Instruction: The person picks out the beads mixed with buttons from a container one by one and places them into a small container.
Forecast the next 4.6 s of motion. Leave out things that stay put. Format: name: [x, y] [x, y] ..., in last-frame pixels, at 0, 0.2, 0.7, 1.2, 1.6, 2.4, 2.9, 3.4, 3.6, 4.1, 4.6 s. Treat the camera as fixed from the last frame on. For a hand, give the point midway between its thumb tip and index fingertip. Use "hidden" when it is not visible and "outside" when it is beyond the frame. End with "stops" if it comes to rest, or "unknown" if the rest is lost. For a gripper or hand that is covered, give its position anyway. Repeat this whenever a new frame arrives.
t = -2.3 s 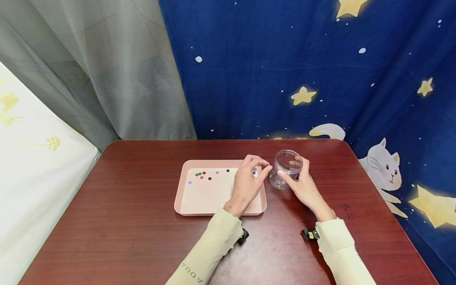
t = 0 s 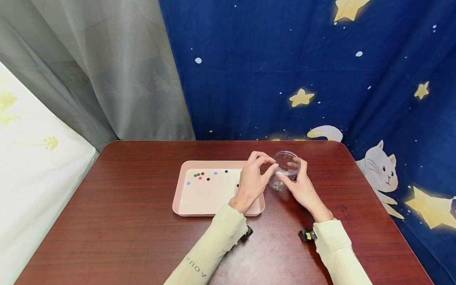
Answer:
left hand: [273, 164] [273, 165] [274, 164] [276, 163] [276, 164] [269, 162] [266, 164] [261, 164] [261, 165] [259, 166] [257, 168]

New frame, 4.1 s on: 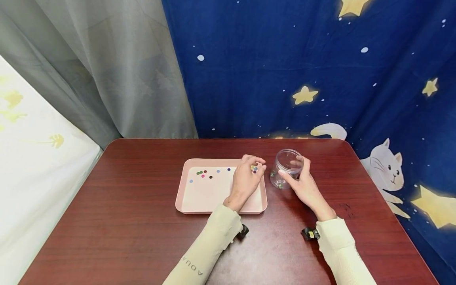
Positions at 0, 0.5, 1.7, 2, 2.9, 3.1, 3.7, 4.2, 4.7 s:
left hand: [261, 164] [260, 166] [257, 168] [256, 169] [254, 172] [254, 173] [252, 174] [249, 175] [248, 176]

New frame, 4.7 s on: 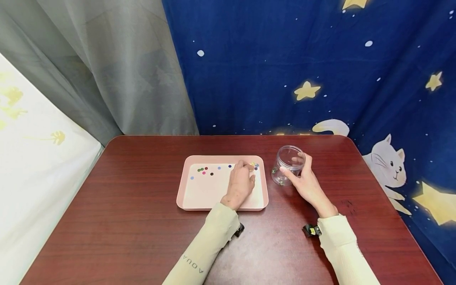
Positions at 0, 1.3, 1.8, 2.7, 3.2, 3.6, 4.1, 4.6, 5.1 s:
small green bead: hidden [252, 174] [253, 174] [256, 169] [259, 164] [264, 163] [268, 160] [272, 159] [273, 159]
left hand: [249, 173] [250, 175] [250, 176] [252, 170] [256, 167] [258, 165] [263, 162] [267, 162] [269, 161]

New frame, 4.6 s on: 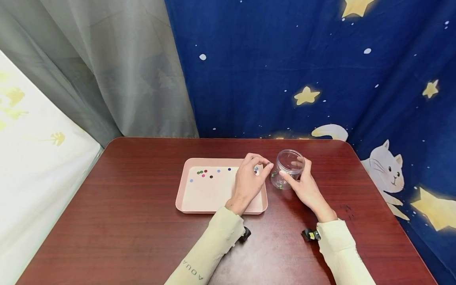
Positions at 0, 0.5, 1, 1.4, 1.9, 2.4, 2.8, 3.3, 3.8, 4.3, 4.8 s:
small green bead: [271, 162] [273, 163] [274, 162] [275, 162] [279, 162] [282, 162] [283, 162] [284, 163] hidden hidden hidden
left hand: [267, 165] [269, 164] [270, 164] [272, 163] [277, 163] [280, 162] [281, 162] [282, 163] [282, 164] [275, 163] [267, 164]

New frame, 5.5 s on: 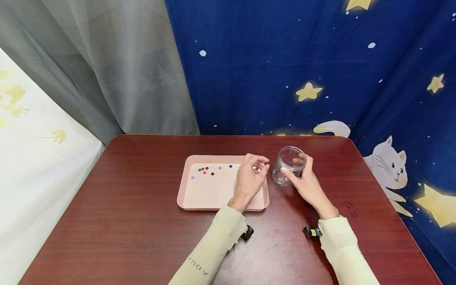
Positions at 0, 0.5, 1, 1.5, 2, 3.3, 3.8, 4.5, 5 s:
left hand: [264, 164] [261, 166] [258, 168] [256, 168] [256, 168] [254, 171] [254, 172] [251, 173] [250, 175]

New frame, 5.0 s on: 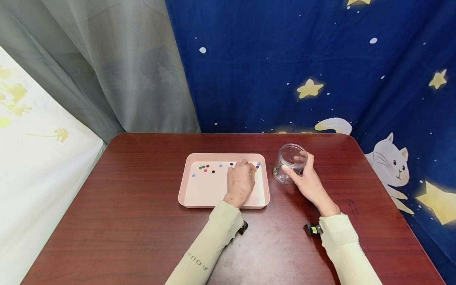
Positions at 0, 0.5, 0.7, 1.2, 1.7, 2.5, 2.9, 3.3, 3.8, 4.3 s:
small yellow-green bead: [254, 170] [256, 168] [257, 168] [262, 163] [269, 158] [275, 157] [279, 155] [281, 154] [286, 156] hidden
left hand: [250, 173] [252, 172] [253, 171] [257, 164] [265, 161] [270, 158] [275, 156] [278, 155] [283, 156] [284, 157]

